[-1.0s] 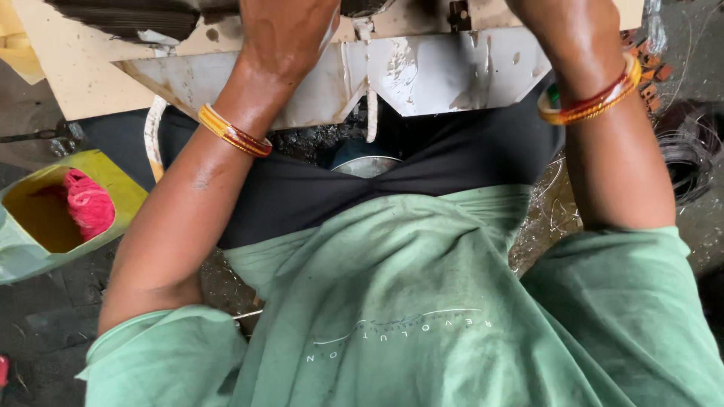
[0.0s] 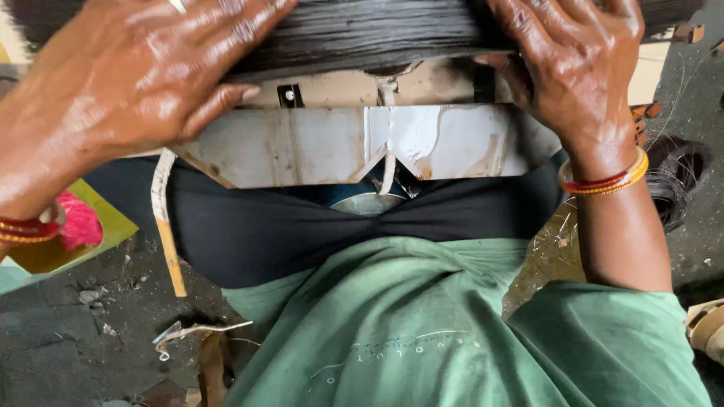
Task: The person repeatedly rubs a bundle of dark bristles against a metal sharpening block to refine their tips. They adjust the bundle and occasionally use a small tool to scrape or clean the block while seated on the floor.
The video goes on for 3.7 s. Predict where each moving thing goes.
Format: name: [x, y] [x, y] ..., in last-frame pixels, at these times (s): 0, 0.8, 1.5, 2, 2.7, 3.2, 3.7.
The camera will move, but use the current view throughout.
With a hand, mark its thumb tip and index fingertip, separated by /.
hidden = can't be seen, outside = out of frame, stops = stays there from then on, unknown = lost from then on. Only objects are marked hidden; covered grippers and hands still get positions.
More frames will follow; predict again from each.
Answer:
stack of notched grey metal sheets: [379, 141] [379, 141] [379, 141] [379, 141] [379, 141] [386, 133] [394, 128]
left hand: [244, 86]/[267, 6] [299, 81]/outside [298, 82]/[342, 6] [300, 58]/[363, 21] [309, 15]/outside [376, 165]/[363, 89] [380, 163]/[370, 91]
right hand: [499, 64]/[511, 20] [509, 66]/[508, 20] [512, 55]/[514, 4] [510, 54]/[504, 15] [501, 59]/[506, 11] [411, 176]/[436, 97] [413, 171]/[447, 97]

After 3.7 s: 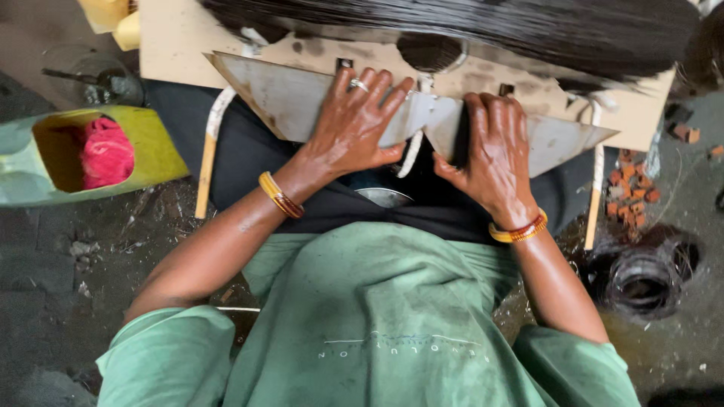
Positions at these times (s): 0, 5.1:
right hand: [429, 158]/[470, 97] [571, 104]/[584, 85]

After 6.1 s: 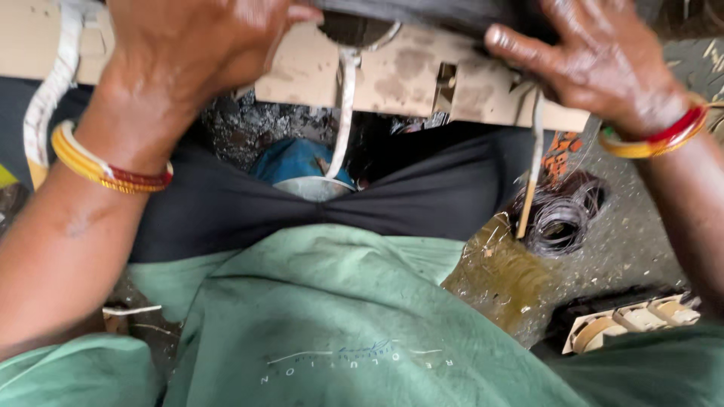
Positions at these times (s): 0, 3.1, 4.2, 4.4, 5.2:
stack of notched grey metal sheets: hidden [506, 81] [522, 38] [516, 44] [525, 54]
left hand: [272, 17]/[248, 7] [290, 126]/[302, 109] [309, 139]/[337, 109] [304, 140]/[331, 109] [282, 123]/[309, 107]
right hand: [531, 58]/[483, 42] [492, 88]/[529, 78] [480, 85]/[521, 74] [476, 88]/[515, 77] [490, 91]/[533, 77]

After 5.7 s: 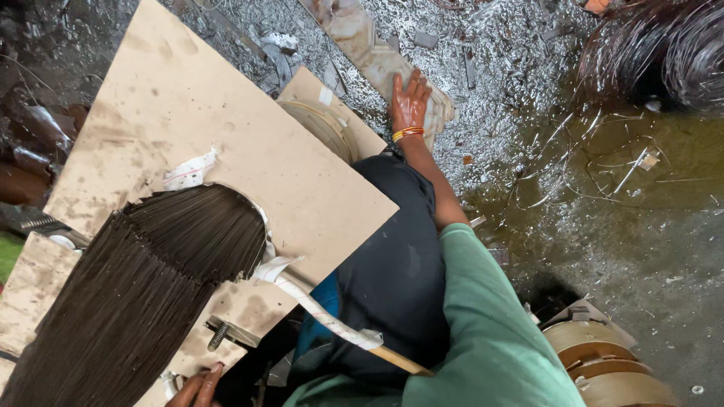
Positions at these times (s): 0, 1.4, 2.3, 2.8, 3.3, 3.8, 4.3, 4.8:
stack of notched grey metal sheets: [364, 47] [352, 32] hidden hidden hidden hidden outside outside
left hand: [231, 369]/[242, 336] [212, 378]/[224, 352] [237, 364]/[224, 339] [280, 333]/[268, 289] unknown
right hand: [376, 90]/[393, 24] [378, 101]/[388, 41] [376, 106]/[403, 37] [372, 103]/[360, 9] [341, 244]/[202, 241] [244, 371]/outside outside outside

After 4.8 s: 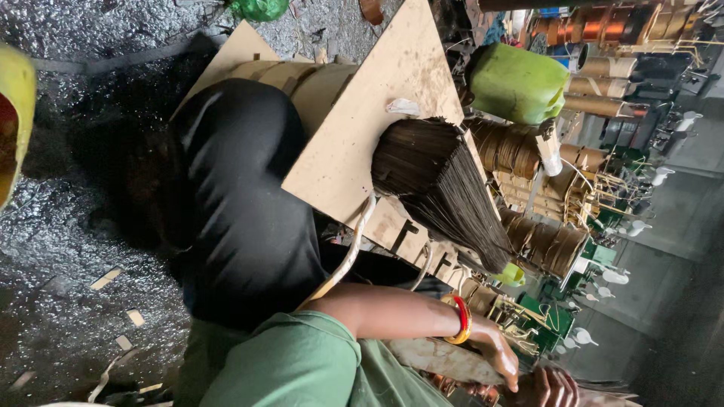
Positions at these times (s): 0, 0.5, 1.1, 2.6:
stack of notched grey metal sheets: [492, 371] [486, 371] [480, 361] [409, 281]
left hand: outside outside [523, 399]/[553, 372] [368, 303]/[427, 255]
right hand: [522, 374]/[543, 366] [510, 372]/[534, 367] [504, 371]/[535, 372] [396, 313]/[438, 272]

